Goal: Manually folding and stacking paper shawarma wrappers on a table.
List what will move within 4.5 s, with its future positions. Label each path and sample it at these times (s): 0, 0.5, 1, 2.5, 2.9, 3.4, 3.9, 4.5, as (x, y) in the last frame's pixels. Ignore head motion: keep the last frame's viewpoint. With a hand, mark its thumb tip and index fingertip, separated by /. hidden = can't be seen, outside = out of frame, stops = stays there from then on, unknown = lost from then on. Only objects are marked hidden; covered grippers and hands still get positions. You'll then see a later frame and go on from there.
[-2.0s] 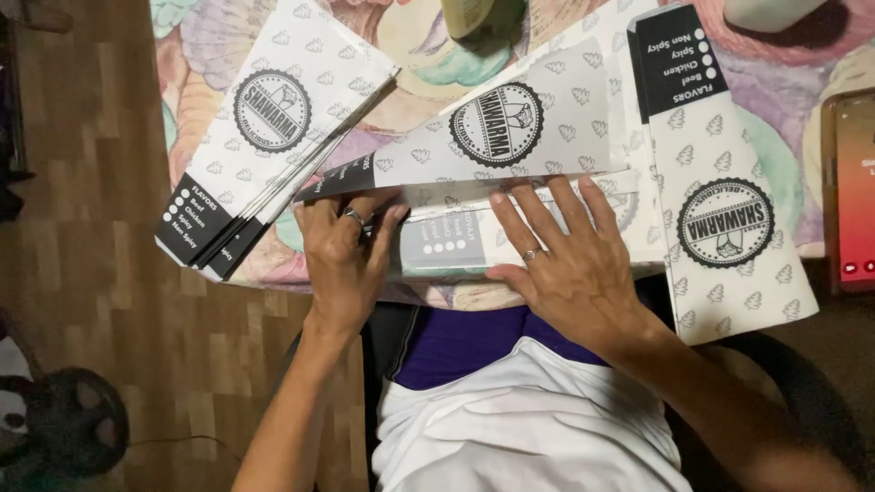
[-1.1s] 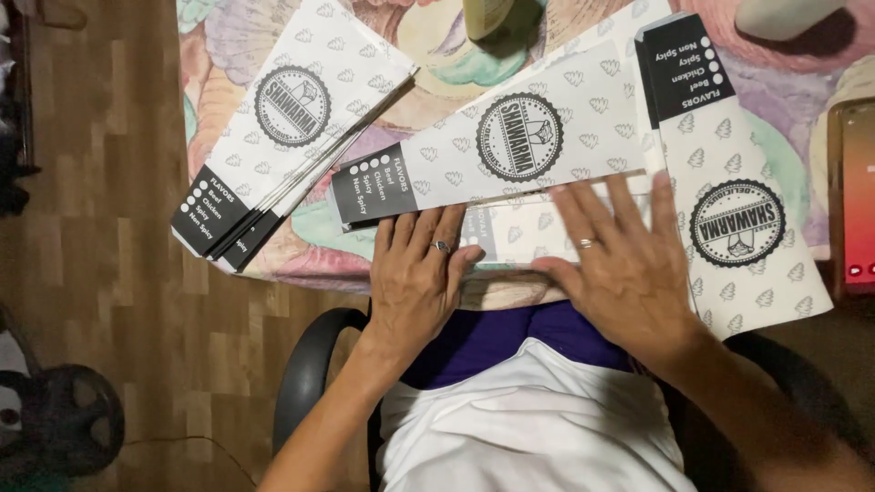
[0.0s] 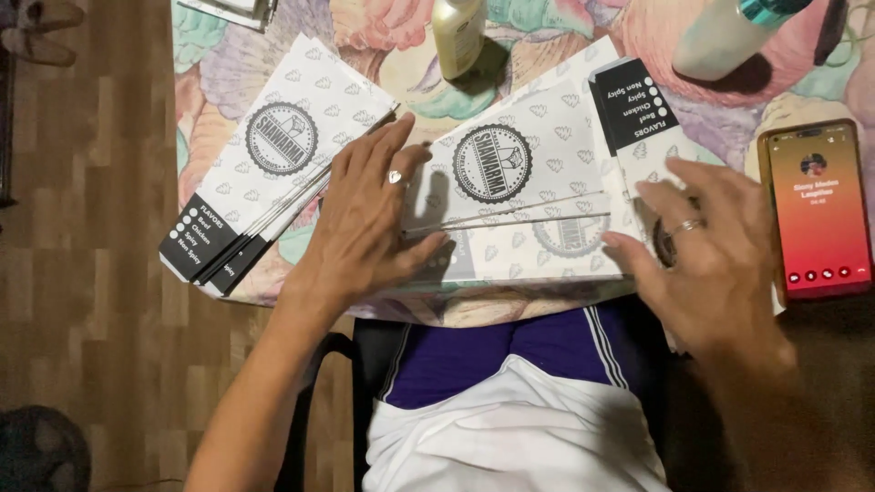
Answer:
paper shawarma wrapper: hidden hidden hidden (515, 199) (477, 172) (475, 159) (475, 169) (475, 169)
paper shawarma wrapper: (656, 184) (672, 188) (693, 193) (561, 381) (583, 415) (580, 398) (710, 202) (669, 149)
left hand: (445, 240)/(423, 156) (462, 229)/(455, 145) (501, 230)/(473, 138) (455, 207)/(447, 195) (424, 161)/(425, 147) (468, 189)/(445, 176) (472, 218)/(448, 143) (472, 232)/(448, 147)
right hand: (606, 237)/(640, 187) (668, 242)/(676, 219) outside/(866, 275) (640, 478)/(616, 462) (608, 473)/(606, 456) (594, 431)/(597, 433) (829, 253)/(823, 233) (529, 219)/(523, 200)

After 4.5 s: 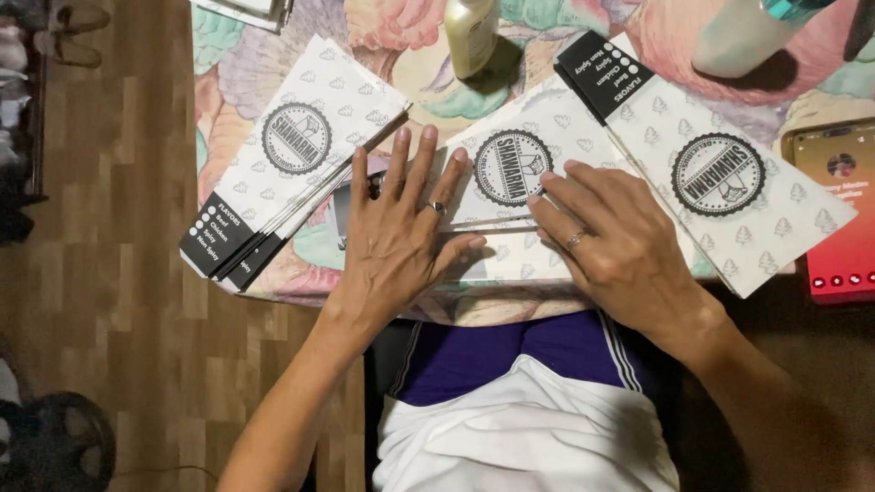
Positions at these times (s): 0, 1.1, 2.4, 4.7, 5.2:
paper shawarma wrapper: hidden hidden hidden (625, 209) (514, 186)
paper shawarma wrapper: hidden hidden hidden (601, 360) (559, 347)
paper shawarma wrapper: (690, 153) (690, 153) (690, 153) (636, 373) (585, 346)
left hand: (484, 236)/(461, 151) (453, 226)/(446, 163) (462, 221)/(457, 151) (552, 372)/(497, 385) (516, 364)/(507, 378)
right hand: (542, 225)/(537, 206) (520, 237)/(517, 218) (506, 229)/(487, 145) outside (571, 81)/(578, 83)

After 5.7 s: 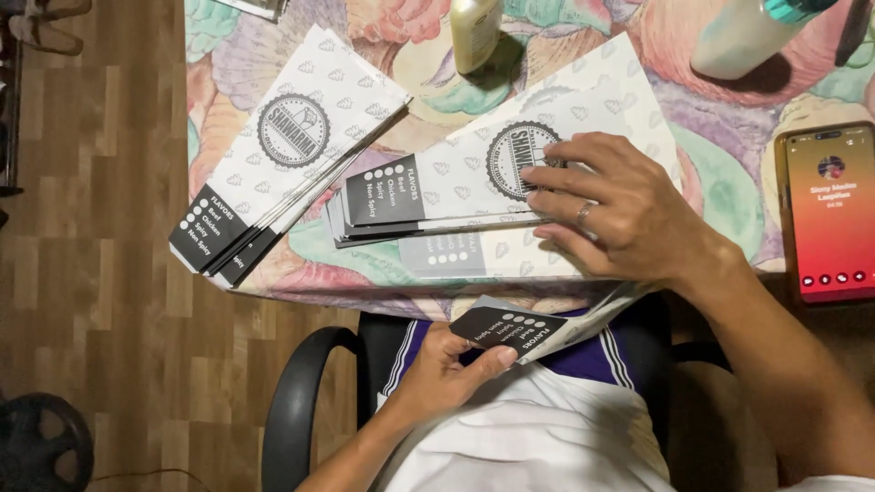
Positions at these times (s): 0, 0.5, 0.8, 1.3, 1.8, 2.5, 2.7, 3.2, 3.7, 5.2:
paper shawarma wrapper: (554, 332) (538, 311) (554, 325) (579, 300) (591, 310) (542, 151) (545, 156) (528, 149) (515, 151) (488, 160)
paper shawarma wrapper: (574, 332) (546, 315) (563, 327) (600, 367) (633, 322) (516, 212) (516, 212) (522, 226) (526, 234) hidden
left hand: (514, 351)/(508, 364) (479, 320)/(455, 346) (484, 331)/(515, 317) (543, 324)/(541, 322) (563, 347)/(538, 346) (487, 173)/(485, 164) (514, 179)/(502, 169) (504, 159)/(480, 171) (503, 155)/(488, 160) (486, 197)/(461, 183)
right hand: (534, 230)/(536, 205) (613, 322)/(604, 277) (613, 350)/(619, 343) (630, 402)/(600, 376) (635, 357)/(604, 348) (665, 420)/(642, 407) (571, 284)/(582, 264) (530, 253)/(533, 226) (549, 271)/(542, 261) unknown

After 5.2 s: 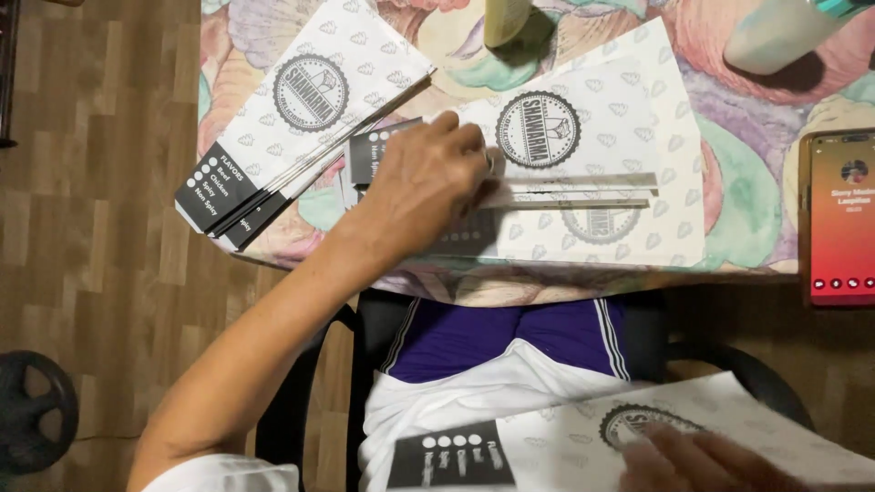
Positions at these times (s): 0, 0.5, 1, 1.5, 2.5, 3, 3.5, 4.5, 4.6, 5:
stack of folded shawarma wrappers: (301, 120) (301, 120) (301, 120) (301, 120) (301, 120) (301, 120) (302, 111) (317, 175) (385, 186) (503, 241)
stack of folded shawarma wrappers: (503, 178) (503, 178) (503, 178) (503, 178) (503, 178) (503, 178) (508, 175) (604, 112) (651, 126) (548, 178)
paper shawarma wrapper: hidden (556, 309) (554, 223) (519, 146) (503, 157) (503, 157) (527, 176) (642, 158) (681, 164) (588, 182)
left hand: (502, 175)/(478, 159) (536, 287)/(512, 289) (537, 182)/(498, 189) (482, 210)/(456, 168) (485, 190)/(474, 105) (478, 192)/(470, 121) (296, 212)/(249, 102) (313, 224)/(279, 145) (369, 237)/(331, 220) (443, 241)/(454, 218)

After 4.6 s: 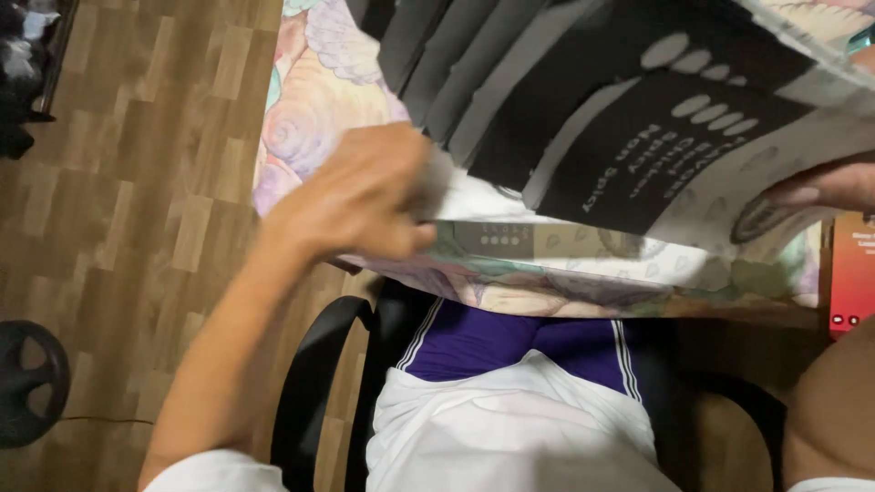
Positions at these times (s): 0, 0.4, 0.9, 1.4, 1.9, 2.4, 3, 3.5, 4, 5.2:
stack of folded shawarma wrappers: (448, 184) (553, 245) (614, 187) (690, 113) (683, 128) (686, 167) (733, 379) (688, 376) (653, 340) (647, 345)
stack of folded shawarma wrappers: (711, 150) (614, 188) (736, 151) (774, 106) (770, 118) (765, 157) (761, 379) (732, 385) (701, 352) (693, 364)
paper shawarma wrapper: (725, 191) (634, 201) hidden hidden hidden hidden hidden hidden hidden hidden
left hand: (422, 231)/(392, 211) (497, 240)/(504, 223) (605, 165)/(638, 70) (635, 158)/(632, 41) (633, 172)/(634, 95) (662, 209)/(637, 151) (707, 397)/(713, 343) (667, 388)/(699, 349) (621, 358)/(643, 296) (614, 354)/(638, 294)
right hand: (747, 187)/(747, 122) (658, 217)/(632, 139) (726, 166)/(750, 114) (634, 166)/(662, 135) (622, 173)/(648, 148) (680, 246)/(727, 204) (720, 456)/(762, 410) (758, 437)/(768, 389) (697, 399)/(712, 341) (693, 368)/(702, 336)

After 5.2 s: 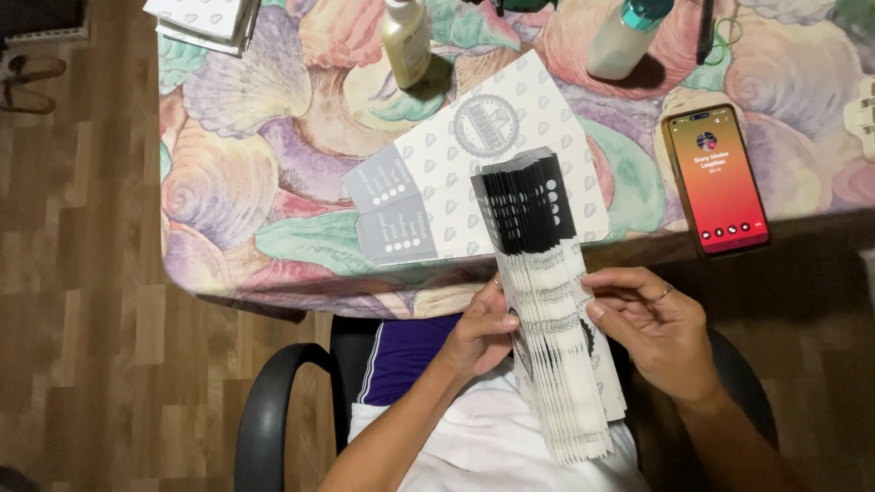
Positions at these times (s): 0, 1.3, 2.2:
right hand: (589, 313)/(588, 282) (580, 329)/(579, 296) (575, 324)/(572, 303)

